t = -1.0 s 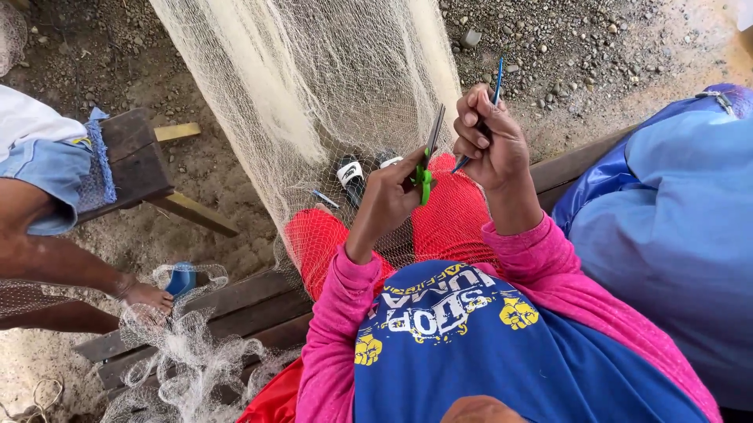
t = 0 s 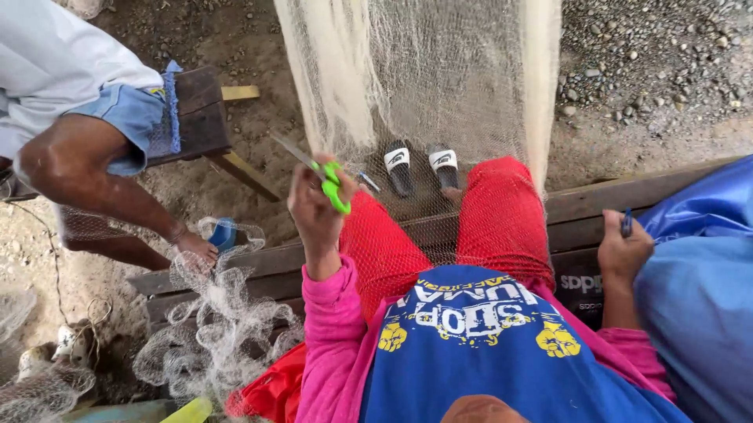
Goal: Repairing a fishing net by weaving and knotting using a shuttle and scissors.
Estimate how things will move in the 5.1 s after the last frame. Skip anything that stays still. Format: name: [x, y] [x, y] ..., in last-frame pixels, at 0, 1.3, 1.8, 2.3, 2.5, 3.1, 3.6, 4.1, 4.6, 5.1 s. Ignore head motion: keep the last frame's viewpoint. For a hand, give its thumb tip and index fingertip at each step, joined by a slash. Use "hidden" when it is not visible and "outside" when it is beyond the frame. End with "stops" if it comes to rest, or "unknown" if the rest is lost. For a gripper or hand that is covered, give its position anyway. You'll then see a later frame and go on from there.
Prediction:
green-handled scissors: [321, 175] [378, 161] [361, 187] [394, 216] [393, 223] [384, 245] [280, 292] [308, 285] [287, 286] [356, 181]
blue netting shuttle: [626, 223] [455, 97] [454, 113] [424, 188] [419, 201] [397, 217] [283, 275] [306, 274] [318, 286] [318, 286]
cream fishing net: [424, 100] [430, 112] [431, 110] [412, 149] [412, 149] [412, 149] [412, 149] [412, 149] [431, 98] [476, 87]
left hand: [351, 184]/[336, 167] [393, 172]/[377, 143] [383, 191]/[363, 159] [399, 216]/[393, 199] [398, 227]/[391, 209] [385, 242]/[377, 228] [283, 295]/[276, 289] [314, 295]/[301, 283] [296, 285]/[272, 283] [357, 206]/[362, 162]
right hand: [606, 212]/[604, 208] [449, 60]/[444, 67] [432, 102]/[425, 114] [419, 165]/[385, 169] [411, 188]/[380, 190] [374, 220]/[357, 200] [405, 100]/[388, 89] [366, 87]/[360, 60] [393, 78]/[386, 76] [420, 91]/[417, 91]

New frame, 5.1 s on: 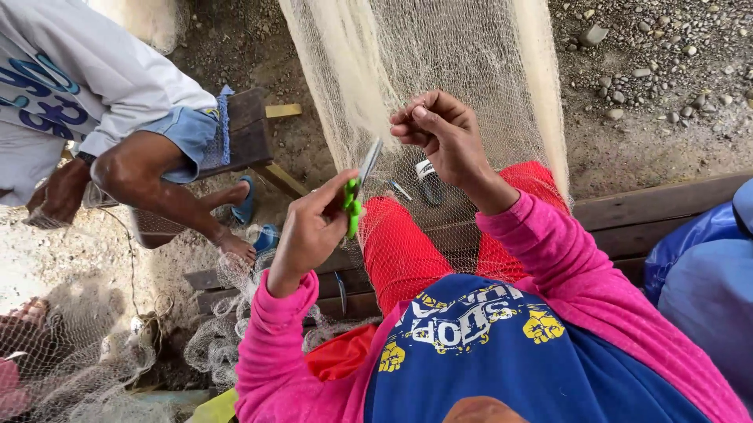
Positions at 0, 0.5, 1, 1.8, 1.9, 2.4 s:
green-handled scissors: [358, 190] [371, 164] [370, 158] stops
cream fishing net: [438, 106] [454, 97] [457, 94] [457, 90] stops
left hand: [360, 213]/[363, 174] [350, 192]/[364, 157] [348, 184]/[359, 148] [348, 177]/[363, 140] [348, 177]/[365, 140] [343, 179]/[360, 147]
right hand: [416, 108]/[413, 109] [425, 111]/[428, 108] [431, 115]/[431, 111] [435, 117]/[435, 115] [437, 117]/[436, 115] [443, 116]/[444, 112]

